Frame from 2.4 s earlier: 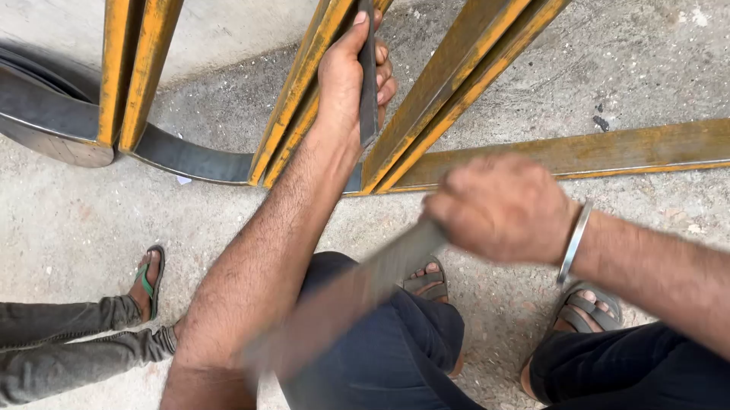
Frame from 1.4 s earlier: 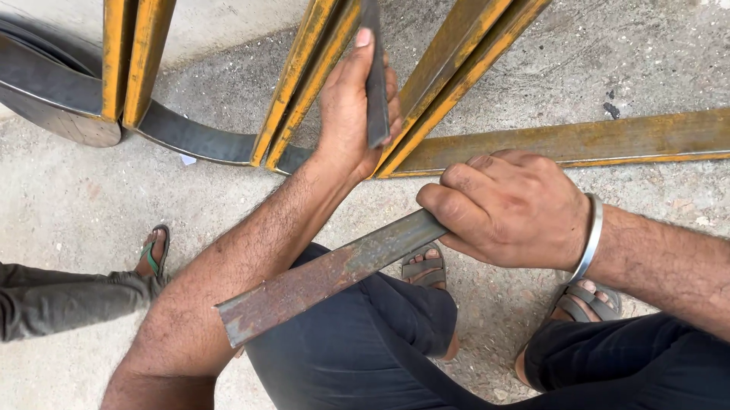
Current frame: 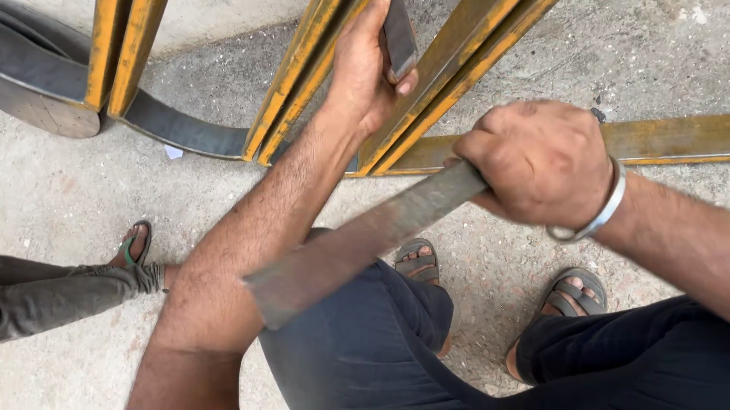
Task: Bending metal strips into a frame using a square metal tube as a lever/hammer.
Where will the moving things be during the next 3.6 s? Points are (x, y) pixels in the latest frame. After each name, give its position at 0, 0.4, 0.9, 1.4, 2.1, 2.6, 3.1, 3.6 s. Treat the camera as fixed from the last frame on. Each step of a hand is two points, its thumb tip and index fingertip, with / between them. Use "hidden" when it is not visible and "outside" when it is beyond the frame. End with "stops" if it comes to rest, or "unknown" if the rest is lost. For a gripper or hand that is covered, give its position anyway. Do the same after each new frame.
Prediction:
rusty square metal tube: (394, 222) (416, 84) (386, 129) (417, 108) (404, 58) (372, 91) (379, 83) (366, 119)
flat dark steel strip: (397, 23) (379, 14) (335, 40) (326, 37) (327, 12) outside outside (342, 8)
left hand: outside/(395, 19) outside/(377, 16) (329, 29)/(340, 42) (330, 25)/(333, 40) (379, 0)/(381, 19) (370, 46)/(356, 17) (363, 45)/(366, 45) (362, 39)/(357, 49)
right hand: (447, 165)/(469, 142) (465, 111)/(488, 84) (448, 152)/(462, 121) (470, 140)/(481, 105) (443, 128)/(464, 89) (414, 137)/(426, 95) (412, 138)/(427, 97) (419, 159)/(423, 115)

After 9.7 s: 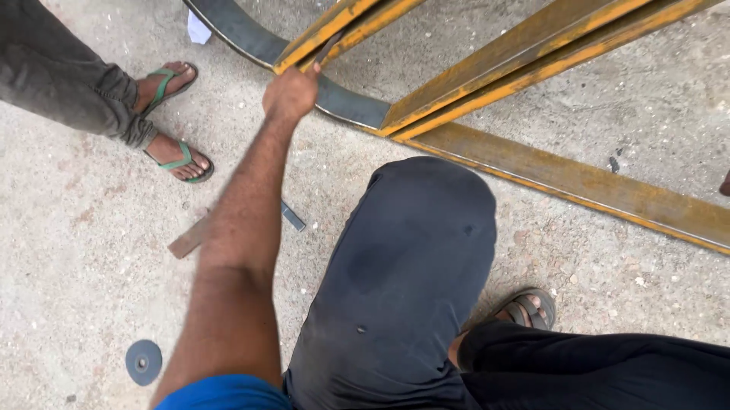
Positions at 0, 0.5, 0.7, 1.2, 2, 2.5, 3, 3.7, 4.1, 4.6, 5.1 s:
flat dark steel strip: (322, 54) (381, 38) (363, 39) outside (473, 13) (567, 73) (539, 42) (593, 37) (686, 18) (641, 6) (649, 19)
left hand: (324, 65)/(310, 86) (359, 62)/(330, 79) (348, 52)/(340, 73) outside/(449, 11) (471, 17)/(473, 23) (567, 99)/(553, 118) (541, 50)/(535, 71) (594, 7)/(594, 37) outside/(661, 19) outside/(628, 34) (649, 8)/(630, 45)

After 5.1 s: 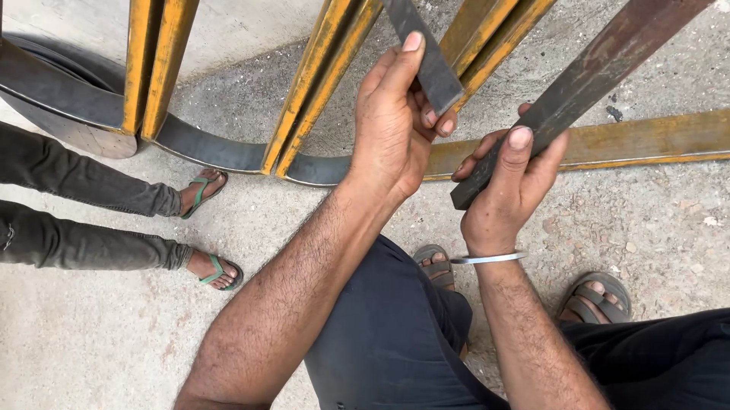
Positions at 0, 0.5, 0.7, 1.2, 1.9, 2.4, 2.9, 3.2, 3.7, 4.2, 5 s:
rusty square metal tube: (587, 82) (590, 95) (477, 63) (565, 77) (607, 79) (600, 79) (603, 77) (598, 80) (525, 68) (644, 106) (636, 128)
flat dark steel strip: (417, 43) (411, 31) (413, 29) (407, 29) (427, 41) (445, 36) (447, 35) (450, 36) (441, 9) (422, 7) (388, 65)
left hand: (408, 38)/(421, 66) (397, 21)/(413, 44) (406, 22)/(416, 50) (392, 12)/(405, 36) (409, 22)/(426, 49) (416, 20)/(438, 44) (417, 15)/(442, 32) (417, 15)/(445, 28) outside/(448, 25) outside/(432, 24) (384, 59)/(403, 54)
right hand: (526, 129)/(524, 113) (501, 157)/(519, 125) (458, 161)/(484, 137) (496, 139)/(499, 130) (549, 122)/(539, 115) (547, 122)/(533, 122) (548, 122)/(534, 121) (542, 123)/(531, 120) (468, 158)/(496, 141) (523, 162)/(536, 142) (576, 153)/(560, 143)

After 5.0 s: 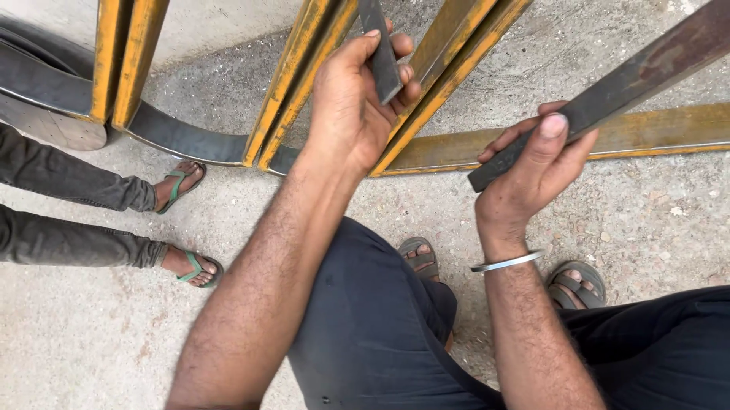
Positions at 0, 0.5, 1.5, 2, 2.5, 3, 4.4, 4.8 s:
rusty square metal tube: (616, 93) (644, 83) (665, 81) (667, 62) (663, 64) (640, 56) (618, 57) (635, 61)
flat dark steel strip: (376, 40) (341, 55) (339, 41) (347, 27) (360, 23) (370, 40) (438, 15) outside
left hand: (372, 33)/(391, 28) (351, 62)/(347, 76) (345, 48)/(340, 60) (354, 35)/(358, 36) (371, 31)/(370, 42) (378, 59)/(382, 66) (483, 16)/(473, 32) outside
right hand: (560, 120)/(545, 114) (585, 116)/(566, 113) (613, 108)/(590, 108) (589, 115)/(572, 114) (577, 119)/(564, 112) (557, 121)/(547, 116) (546, 121)/(537, 119) (565, 118)/(545, 115)

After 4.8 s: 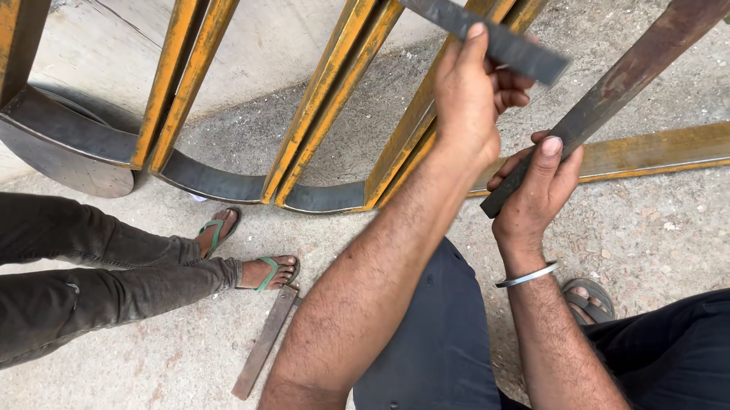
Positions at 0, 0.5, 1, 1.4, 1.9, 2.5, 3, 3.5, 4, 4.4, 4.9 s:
rusty square metal tube: (610, 93) (621, 95) (624, 73) (657, 99) (716, 200) (700, 148) (688, 139) (696, 150) (634, 113) (652, 106) (669, 99)
flat dark steel strip: (479, 34) (471, 39) (461, 33) (455, 17) (437, 38) (450, 49) (441, 60) (465, 39) (450, 41) (439, 48) (431, 77)
left hand: (472, 29)/(487, 36) (473, 30)/(486, 46) (464, 26)/(476, 47) (457, 19)/(467, 37) (437, 30)/(447, 44) (450, 49)/(458, 64) (442, 54)/(454, 68) (464, 36)/(478, 47) (448, 36)/(463, 48) (438, 42)/(449, 53) (425, 77)/(437, 87)
right hand: (558, 139)/(539, 139) (564, 141)/(543, 138) (574, 143)/(554, 137) (577, 147)/(561, 147) (641, 166)/(612, 159) (674, 169)/(649, 146) (632, 156)/(616, 145) (646, 163)/(626, 153) (538, 159)/(552, 153) (581, 125)/(589, 129) (600, 123)/(601, 131)

